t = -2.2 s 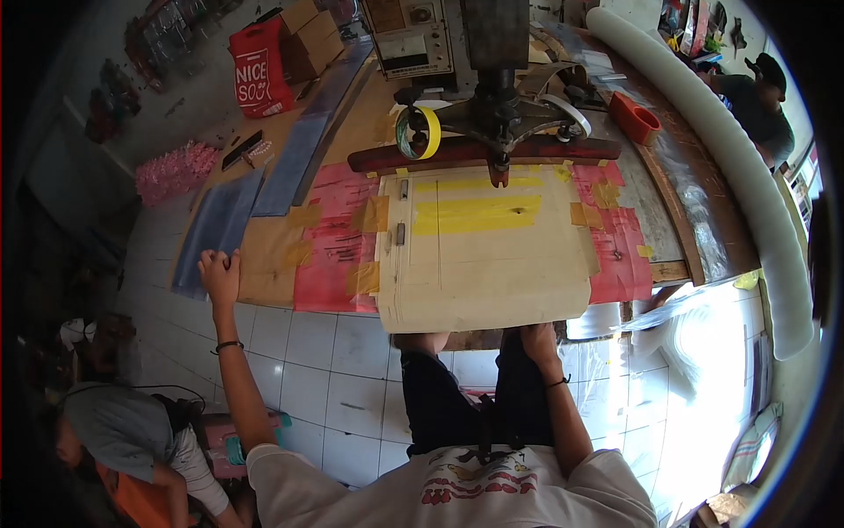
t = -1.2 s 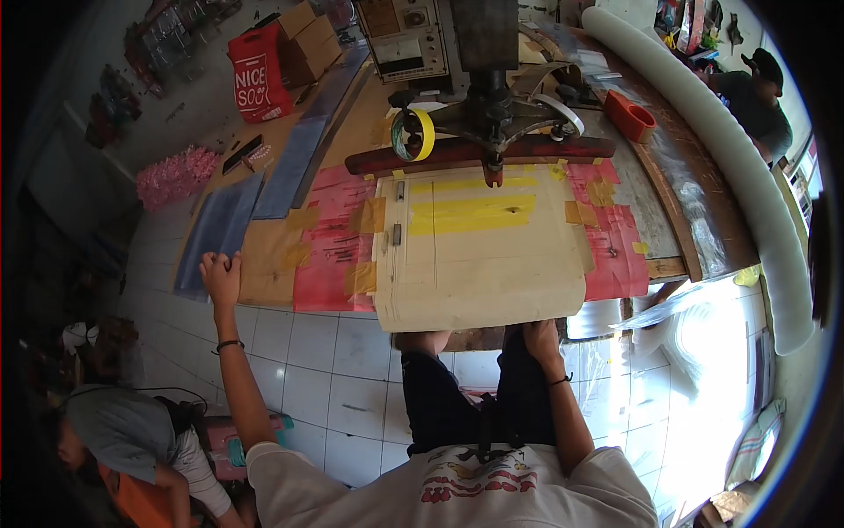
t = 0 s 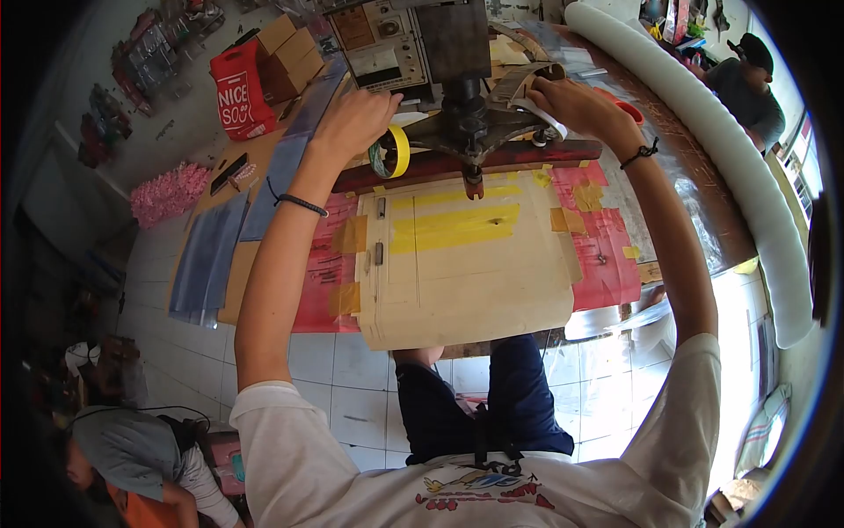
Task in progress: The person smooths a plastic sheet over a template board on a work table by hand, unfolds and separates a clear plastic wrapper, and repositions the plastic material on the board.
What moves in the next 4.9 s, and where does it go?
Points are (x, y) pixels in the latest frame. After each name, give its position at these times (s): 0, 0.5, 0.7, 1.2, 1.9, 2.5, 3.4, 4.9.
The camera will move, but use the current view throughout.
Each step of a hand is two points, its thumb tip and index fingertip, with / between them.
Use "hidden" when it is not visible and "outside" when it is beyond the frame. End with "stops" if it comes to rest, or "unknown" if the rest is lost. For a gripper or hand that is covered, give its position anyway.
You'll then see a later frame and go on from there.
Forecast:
left hand: (400, 100)/(377, 113) (399, 98)/(375, 111) (388, 93)/(375, 100) (381, 109)/(372, 104) (385, 105)/(361, 109) (384, 105)/(361, 109) (384, 106)/(354, 112) (323, 111)/(313, 117)
right hand: (531, 98)/(542, 97) (534, 98)/(530, 90) (545, 104)/(532, 88) (550, 108)/(529, 92) (554, 108)/(531, 92) (551, 110)/(527, 93) (551, 109)/(526, 93) (586, 73)/(563, 66)

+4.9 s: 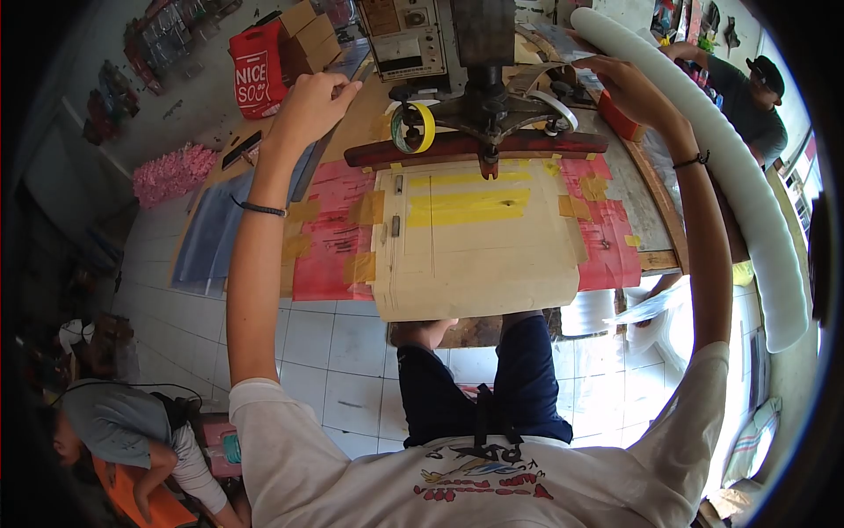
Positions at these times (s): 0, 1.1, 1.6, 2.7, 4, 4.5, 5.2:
left hand: (357, 84)/(345, 90) (414, 96)/(412, 82) (448, 67)/(447, 59) (457, 54)/(460, 51) (328, 161)/(329, 158) stops
right hand: (598, 72)/(578, 63) (561, 95)/(551, 83) (487, 121)/(494, 104) (492, 116)/(488, 102) (564, 196)/(560, 190) stops

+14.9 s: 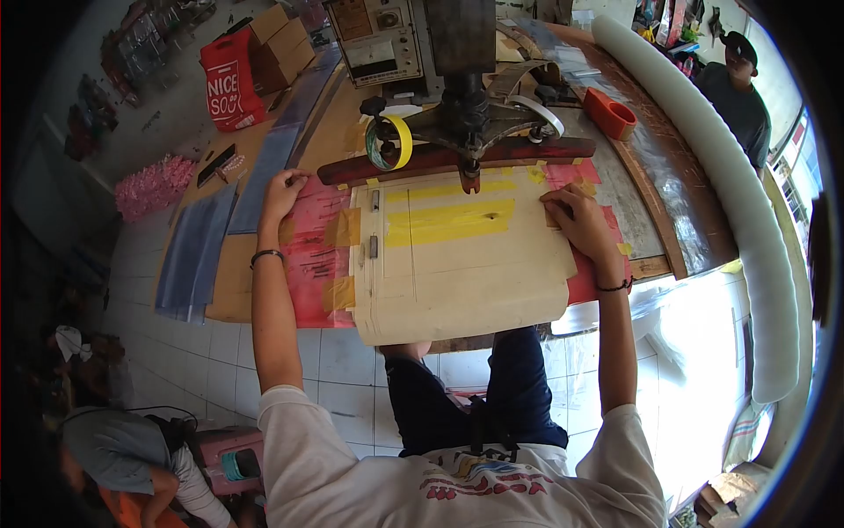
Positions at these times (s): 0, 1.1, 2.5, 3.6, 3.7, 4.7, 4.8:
left hand: (304, 179)/(305, 176) (304, 178)/(307, 175) (304, 177)/(307, 174) (304, 178)/(306, 175) (304, 177)/(306, 174) (224, 270)/(201, 262) (214, 272)/(195, 267)

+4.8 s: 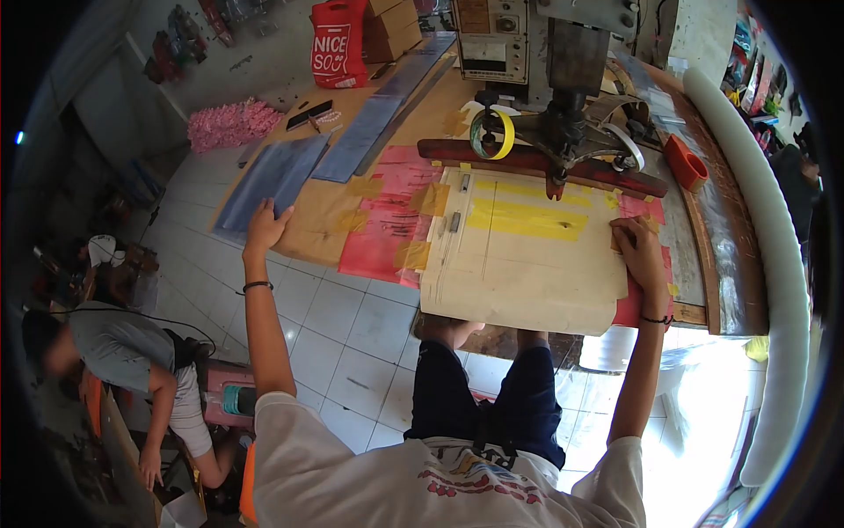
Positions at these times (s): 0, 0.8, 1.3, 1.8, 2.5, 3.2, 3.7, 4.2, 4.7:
left hand: (290, 207)/(270, 199) (266, 195)/(267, 201) (280, 217)/(275, 211) (276, 215)/(276, 210) (275, 227)/(277, 211) (275, 228)/(272, 225) (263, 204)/(263, 204) (264, 200)/(267, 204) (234, 182)/(235, 188)
right hand: (620, 233)/(616, 226) (619, 233)/(616, 226) (619, 231)/(616, 224) (619, 232)/(616, 225) (620, 233)/(617, 226) (618, 234)/(616, 228) (453, 237)/(441, 216) (275, 250)/(277, 228) (273, 248)/(265, 221)

